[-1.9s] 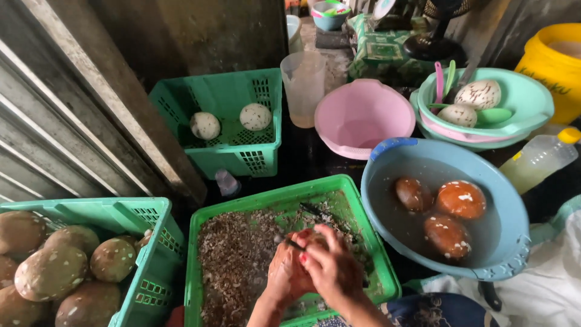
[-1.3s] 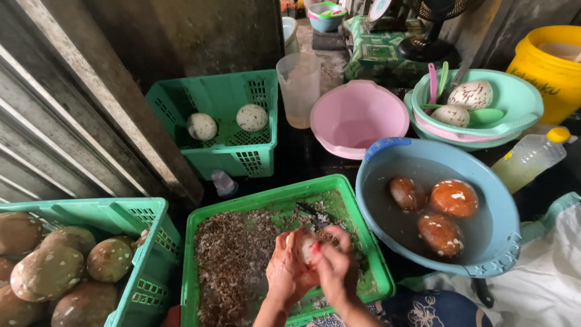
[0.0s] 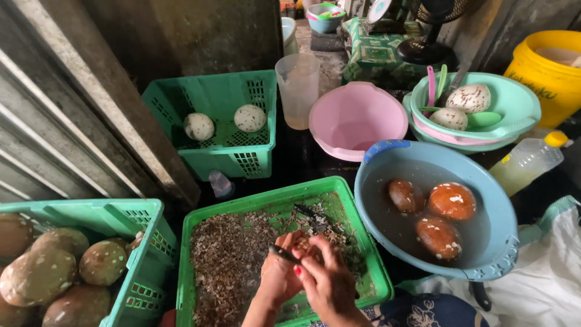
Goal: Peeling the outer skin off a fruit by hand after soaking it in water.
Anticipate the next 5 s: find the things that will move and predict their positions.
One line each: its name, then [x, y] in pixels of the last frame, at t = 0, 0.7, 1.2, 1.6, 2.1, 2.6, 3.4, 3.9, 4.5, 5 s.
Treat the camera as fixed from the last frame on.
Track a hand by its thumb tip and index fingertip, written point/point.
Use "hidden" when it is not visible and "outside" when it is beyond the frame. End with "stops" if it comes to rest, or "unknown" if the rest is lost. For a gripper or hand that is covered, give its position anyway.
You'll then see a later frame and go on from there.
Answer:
brown and white partly peeled coconut: [302, 254] [306, 258] stops
black-handled peeler: [285, 254] [320, 221] [313, 221] [313, 222] [299, 229] [320, 217] [313, 221] [307, 230] [309, 218] [318, 227]
left hand: [295, 240]/[305, 237] [320, 253]/[289, 236] [323, 290]/[303, 236] [324, 296]/[302, 239] [321, 291]/[299, 238] [322, 286]/[307, 243] [317, 293]/[304, 237] [317, 288]/[306, 235] [315, 293]/[302, 236] [327, 286]/[301, 236]
right hand: [298, 265]/[299, 251] [324, 235]/[313, 232] [317, 235]/[310, 230] [318, 233]/[309, 230] [309, 242]/[308, 242] [328, 230]/[318, 228] [319, 233]/[308, 230] [308, 244]/[312, 243] [314, 233]/[310, 229] [314, 243]/[309, 249]

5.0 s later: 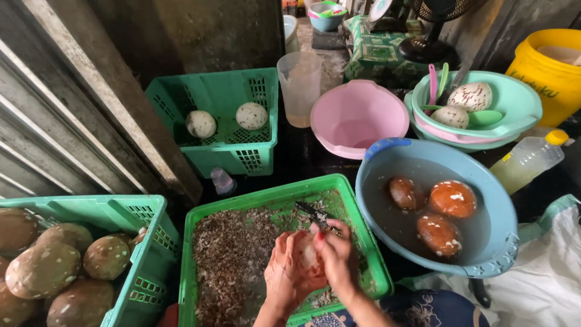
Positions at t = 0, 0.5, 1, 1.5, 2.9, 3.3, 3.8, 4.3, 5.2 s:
black-handled peeler: [319, 223] [314, 214] [312, 215] [309, 220] [324, 217] [315, 218] [315, 219] [322, 217] [290, 240]
left hand: [327, 281]/[302, 232] [317, 259]/[289, 233] [322, 282]/[301, 230] [324, 276]/[297, 232] [324, 285]/[295, 236] [322, 272]/[301, 231] [322, 275]/[307, 232] [331, 286]/[294, 222] [314, 262]/[296, 235]
right hand: [315, 238]/[310, 244] [318, 227]/[310, 225] [315, 225]/[309, 231] [311, 239]/[313, 238] [329, 229]/[320, 229] [320, 232]/[309, 232] [313, 233]/[313, 237] [327, 229]/[316, 225] [299, 253]/[301, 243]

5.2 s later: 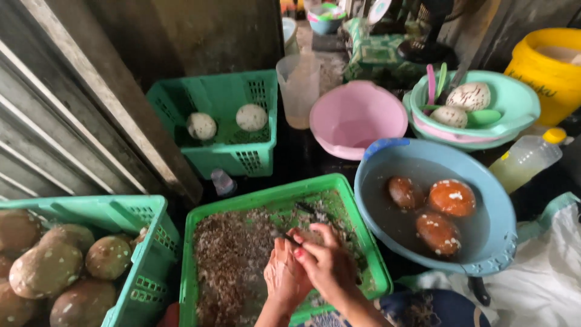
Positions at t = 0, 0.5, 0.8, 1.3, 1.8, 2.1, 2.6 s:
brown and white partly peeled coconut: [304, 259] [300, 253] [303, 251] [309, 251] [310, 251] [306, 248] [304, 244]
black-handled peeler: [290, 239] [320, 215] [283, 259] [314, 215] [320, 214] [315, 219] [305, 227]
left hand: [314, 261]/[295, 234] [303, 264]/[281, 234] [313, 258]/[303, 226] [328, 275]/[300, 226] [326, 270]/[298, 231] [310, 253]/[301, 227] [296, 238]/[305, 228]
right hand: [299, 252]/[300, 242] [320, 226]/[313, 227] [296, 266]/[295, 250] [314, 228]/[310, 240] [326, 227]/[315, 223] [306, 250]/[306, 244] [305, 240]/[305, 236]

